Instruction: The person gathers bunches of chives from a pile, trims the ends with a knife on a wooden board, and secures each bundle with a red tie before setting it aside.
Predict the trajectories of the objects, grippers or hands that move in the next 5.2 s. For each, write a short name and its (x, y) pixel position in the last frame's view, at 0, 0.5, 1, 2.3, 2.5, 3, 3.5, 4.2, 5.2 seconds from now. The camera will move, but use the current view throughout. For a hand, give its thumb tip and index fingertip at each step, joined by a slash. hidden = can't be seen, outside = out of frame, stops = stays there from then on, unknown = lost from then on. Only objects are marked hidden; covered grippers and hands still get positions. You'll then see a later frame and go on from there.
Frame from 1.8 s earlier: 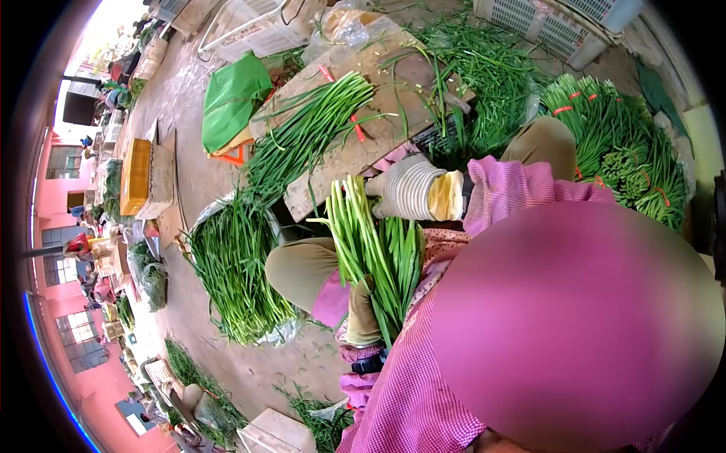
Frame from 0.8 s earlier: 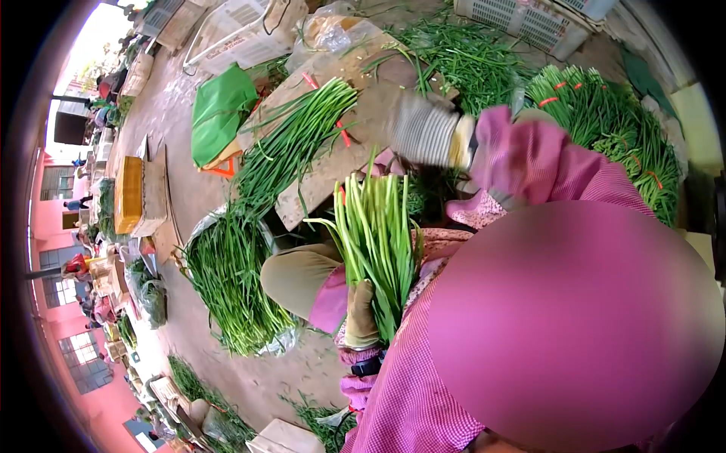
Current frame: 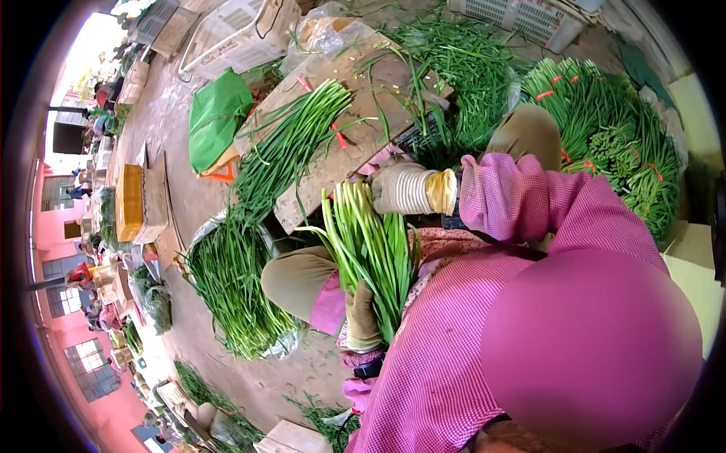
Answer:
bunch of green chives with pale stems: (369, 251) (365, 249) (361, 257) (356, 252) (350, 248) (341, 266) (271, 304) (185, 331) (162, 278)
left hand: (364, 278)/(371, 262) (355, 278)/(372, 266) (358, 281)/(353, 266) (378, 266)/(322, 240) (371, 251)/(298, 237) (342, 250)/(342, 238) (261, 307)/(267, 269) (163, 346)/(158, 298) (135, 268)/(139, 243)
right hand: (382, 210)/(389, 201) (403, 187)/(392, 205) (394, 172)/(368, 189) (325, 208)/(320, 220) (318, 220)/(313, 222) (302, 250)/(314, 211) (255, 168)/(278, 159) (357, 140)/(361, 137) (350, 155)/(344, 145)

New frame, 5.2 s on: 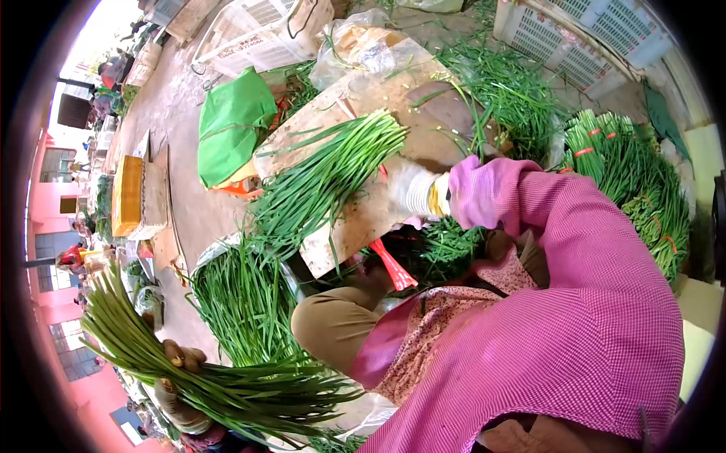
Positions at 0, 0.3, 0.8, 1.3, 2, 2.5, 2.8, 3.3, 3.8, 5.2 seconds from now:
bunch of green chives with pale stems: (198, 376) (171, 251) (330, 158) (325, 158) (326, 161) (327, 150) (328, 152) (331, 156) (304, 173) (304, 193)
left hand: (166, 375)/(154, 320) (196, 249)/(183, 224) (373, 158)/(360, 123) (370, 159)/(346, 116) (371, 161)/(352, 125) (366, 155)/(338, 112) (360, 152)/(342, 115) (361, 150)/(346, 116) (363, 165)/(332, 120) (361, 146)/(347, 140)
right hand: (401, 208)/(394, 193) (415, 226)/(414, 214) (410, 111)/(409, 108) (367, 97)/(373, 98) (376, 121)/(364, 114) (385, 58)/(385, 57) (368, 66)/(372, 71) (421, 67)/(416, 49) (376, 143)/(342, 119) (265, 174)/(270, 177)

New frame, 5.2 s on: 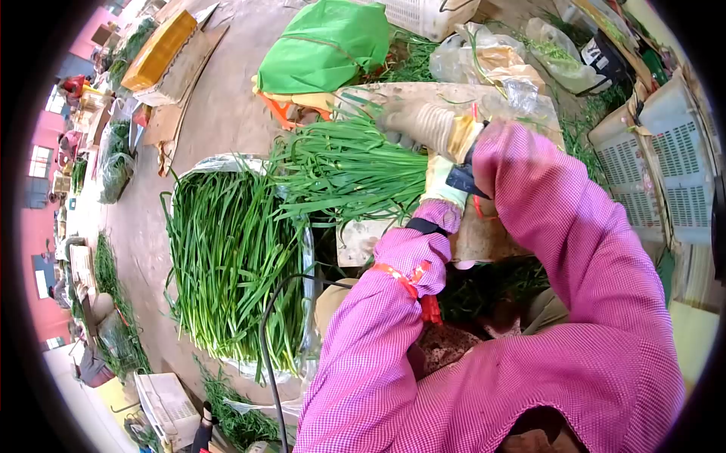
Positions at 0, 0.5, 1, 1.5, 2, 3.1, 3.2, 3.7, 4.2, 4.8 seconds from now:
left hand: (474, 167)/(459, 149) (462, 161)/(462, 147) (459, 162)/(465, 130) (464, 167)/(464, 144) (461, 163)/(461, 147) (461, 166)/(463, 143) (458, 167)/(459, 147) (463, 173)/(465, 129) (456, 173)/(459, 129) (466, 192)/(460, 130)
right hand: (383, 130)/(382, 136) (385, 163)/(388, 157) (418, 92)/(412, 94) (412, 155)/(416, 150) (379, 147)/(380, 140) (385, 167)/(388, 159) (378, 159)/(379, 158) (481, 165)/(485, 129) (482, 164)/(474, 133) (480, 180)/(471, 137)

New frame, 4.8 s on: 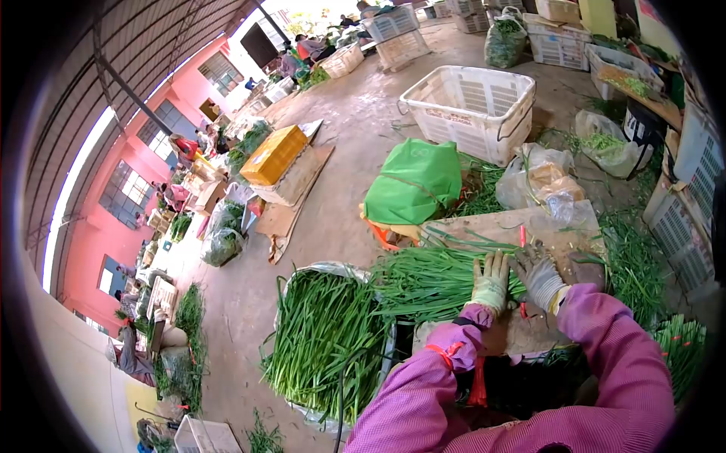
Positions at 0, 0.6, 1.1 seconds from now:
left hand: (510, 299)/(503, 251) (377, 324)/(352, 304) (325, 396)/(313, 386)
right hand: (521, 288)/(513, 255) (536, 295)/(535, 245) (541, 308)/(545, 268)

